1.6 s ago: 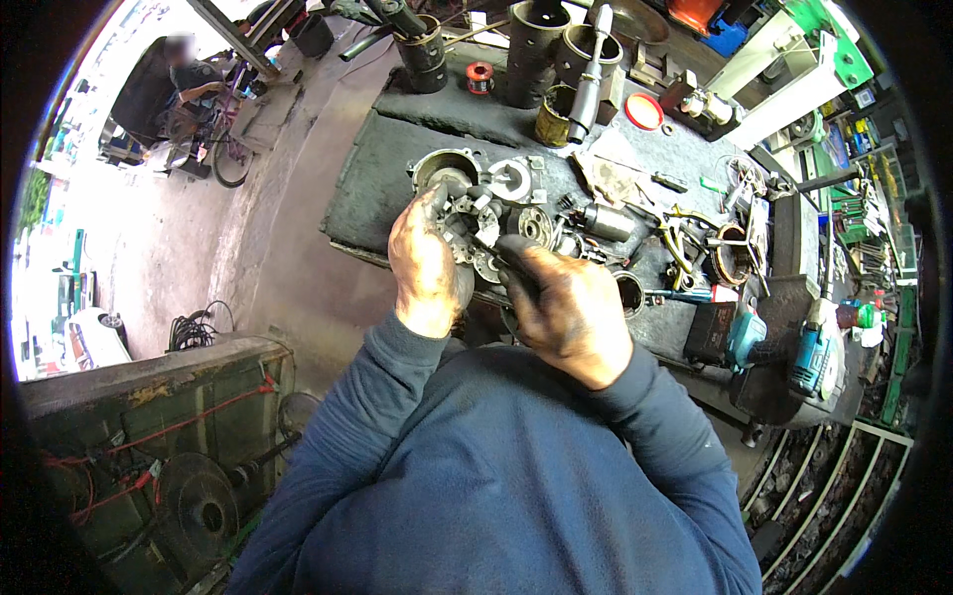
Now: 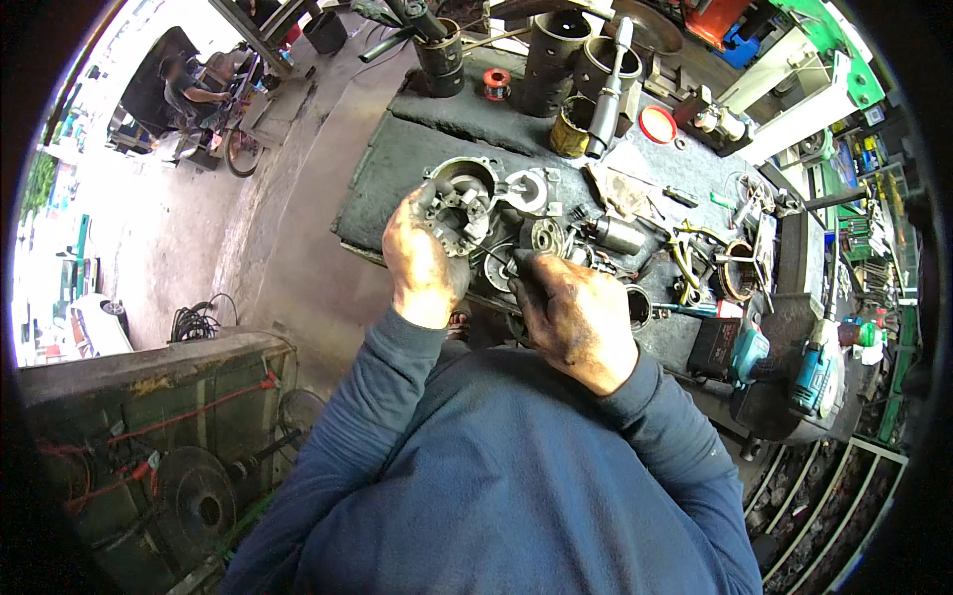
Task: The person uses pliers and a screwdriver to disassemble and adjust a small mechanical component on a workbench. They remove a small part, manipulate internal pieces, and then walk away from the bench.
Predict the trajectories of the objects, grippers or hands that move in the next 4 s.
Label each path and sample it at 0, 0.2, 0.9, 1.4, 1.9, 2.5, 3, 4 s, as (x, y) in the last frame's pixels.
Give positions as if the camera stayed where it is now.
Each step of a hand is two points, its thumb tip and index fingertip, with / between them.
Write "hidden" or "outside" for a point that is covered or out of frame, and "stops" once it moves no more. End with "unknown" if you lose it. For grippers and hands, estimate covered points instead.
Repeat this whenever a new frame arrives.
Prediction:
round metal brush holder assembly: (456, 217) (459, 214) (472, 221) (454, 220) (492, 199) (467, 267) (476, 284) (364, 238)
small dark screwdriver: (506, 263) (499, 254) (513, 259) (567, 252) hidden hidden hidden hidden
left hand: (431, 186)/(458, 180) (430, 181)/(458, 179) (431, 180)/(460, 174) (420, 178)/(451, 181) (502, 222)/(491, 185) (514, 316)/(460, 223) (513, 310)/(471, 219) (382, 241)/(386, 226)
right hand: (514, 275)/(519, 254) (511, 272)/(520, 255) (517, 279)/(518, 249) (573, 275)/(579, 236) (590, 289)/(598, 262) (535, 286)/(528, 267) (526, 298)/(521, 270) (859, 166)/(860, 161)

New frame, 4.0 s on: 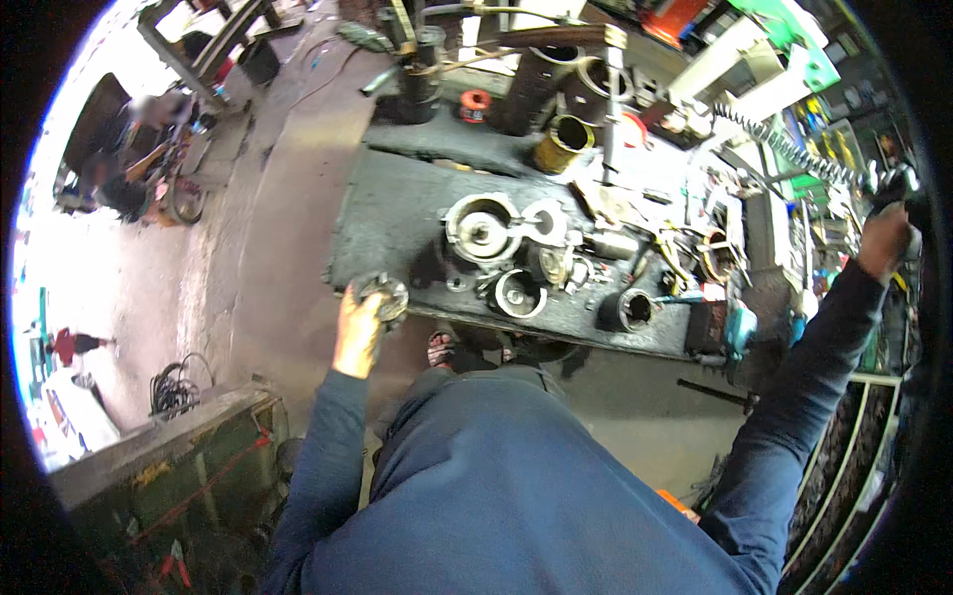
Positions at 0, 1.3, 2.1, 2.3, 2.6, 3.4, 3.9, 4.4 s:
round metal brush holder assembly: (381, 296) (357, 213) hidden hidden hidden hidden hidden hidden
left hand: (384, 290)/(383, 272) (237, 302)/(234, 294) (204, 237)/(207, 240) (236, 154)/(238, 158) (283, 82)/(281, 87) (410, 12)/(408, 13) outside (589, 14)/(583, 16)
right hand: (827, 167)/(827, 159) (290, 267)/(301, 249) (306, 100)/(318, 93) (356, 80)/(368, 82) (403, 138)/(411, 147) (528, 41)/(530, 50) (517, 80)/(512, 82) (659, 102)/(659, 108)

